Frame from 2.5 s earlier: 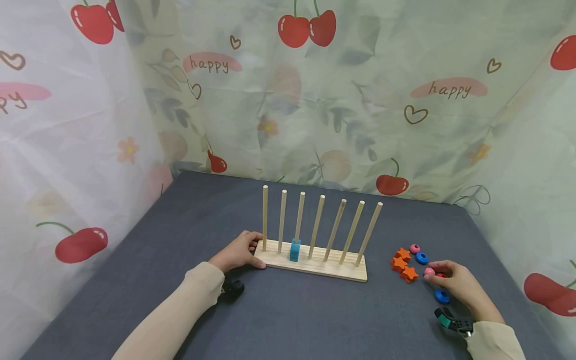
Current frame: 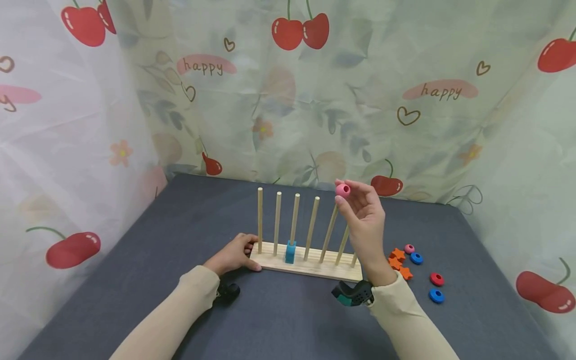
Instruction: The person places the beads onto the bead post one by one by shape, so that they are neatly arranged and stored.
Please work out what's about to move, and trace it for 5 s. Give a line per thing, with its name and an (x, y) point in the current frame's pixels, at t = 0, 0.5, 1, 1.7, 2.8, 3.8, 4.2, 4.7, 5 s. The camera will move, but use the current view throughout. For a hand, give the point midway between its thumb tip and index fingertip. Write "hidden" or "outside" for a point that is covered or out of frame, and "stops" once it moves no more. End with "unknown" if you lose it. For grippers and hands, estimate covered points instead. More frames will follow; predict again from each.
pink round bead: (343, 190) (323, 191) (318, 197) (312, 223) (307, 252) (306, 257) stops
right hand: (339, 190) (320, 191) (315, 196) (310, 221) (305, 249) (305, 250) (305, 250) (320, 211) (338, 191)

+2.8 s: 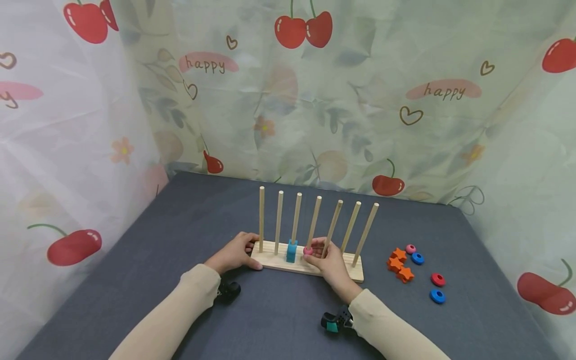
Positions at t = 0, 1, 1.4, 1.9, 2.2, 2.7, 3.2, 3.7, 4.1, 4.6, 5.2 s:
pink round bead: (410, 249) (410, 249) (410, 249) (410, 249) (410, 249) (410, 249) (410, 249) (410, 249) (411, 248) (416, 217) (396, 189)
right hand: (306, 248) (306, 249) (306, 249) (322, 210) (340, 191) (403, 187) (412, 218) (405, 239) (404, 243) (410, 210) (390, 188)

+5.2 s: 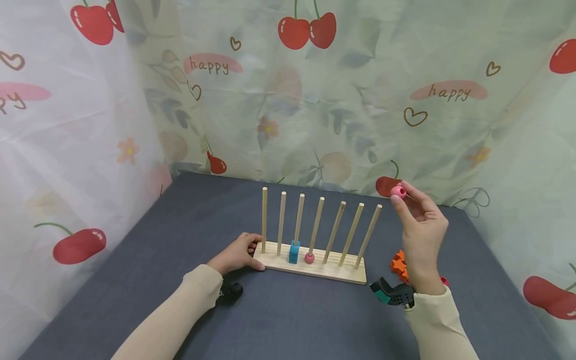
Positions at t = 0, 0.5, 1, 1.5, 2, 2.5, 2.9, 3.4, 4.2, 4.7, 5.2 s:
pink round bead: (399, 192) (347, 203) (330, 193) (324, 196) (320, 208) (313, 239) (311, 251) stops
right hand: (394, 190) (345, 202) (327, 195) (321, 195) (318, 207) (311, 236) (309, 247) (309, 248) (313, 234) (334, 198) (389, 207)

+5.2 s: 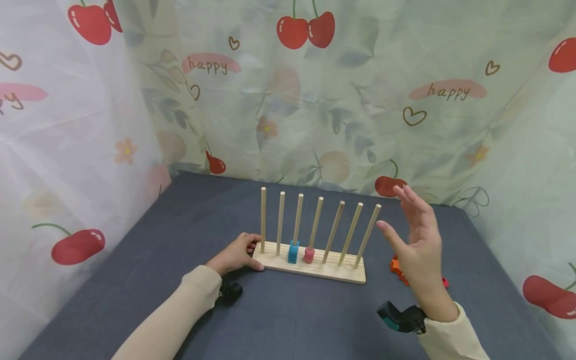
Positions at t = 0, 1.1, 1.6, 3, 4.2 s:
orange star bead: (404, 280) (404, 280) (408, 276) (396, 237) (351, 192)
right hand: (387, 206) (401, 262) (402, 270) (385, 232) (349, 190)

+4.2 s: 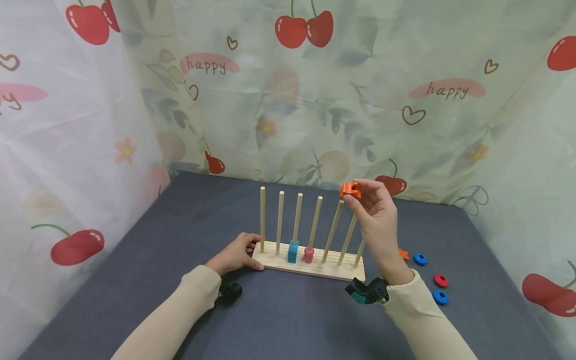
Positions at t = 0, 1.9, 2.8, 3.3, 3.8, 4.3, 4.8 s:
orange star bead: (350, 191) (327, 251) (325, 258) stops
right hand: (349, 189) (325, 248) (324, 254) (330, 231) (362, 186) (412, 203) (397, 243)

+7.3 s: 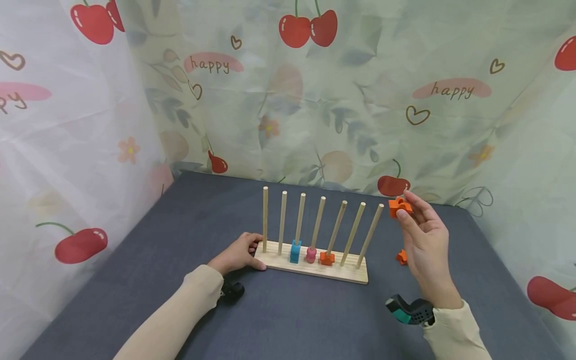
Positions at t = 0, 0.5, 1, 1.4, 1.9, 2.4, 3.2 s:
orange star bead: (400, 207) (369, 195) (349, 194) (346, 199) (340, 217) (332, 243) (329, 251)
right hand: (397, 201) (367, 191) (347, 192) (345, 195) (339, 213) (330, 239) (328, 246)

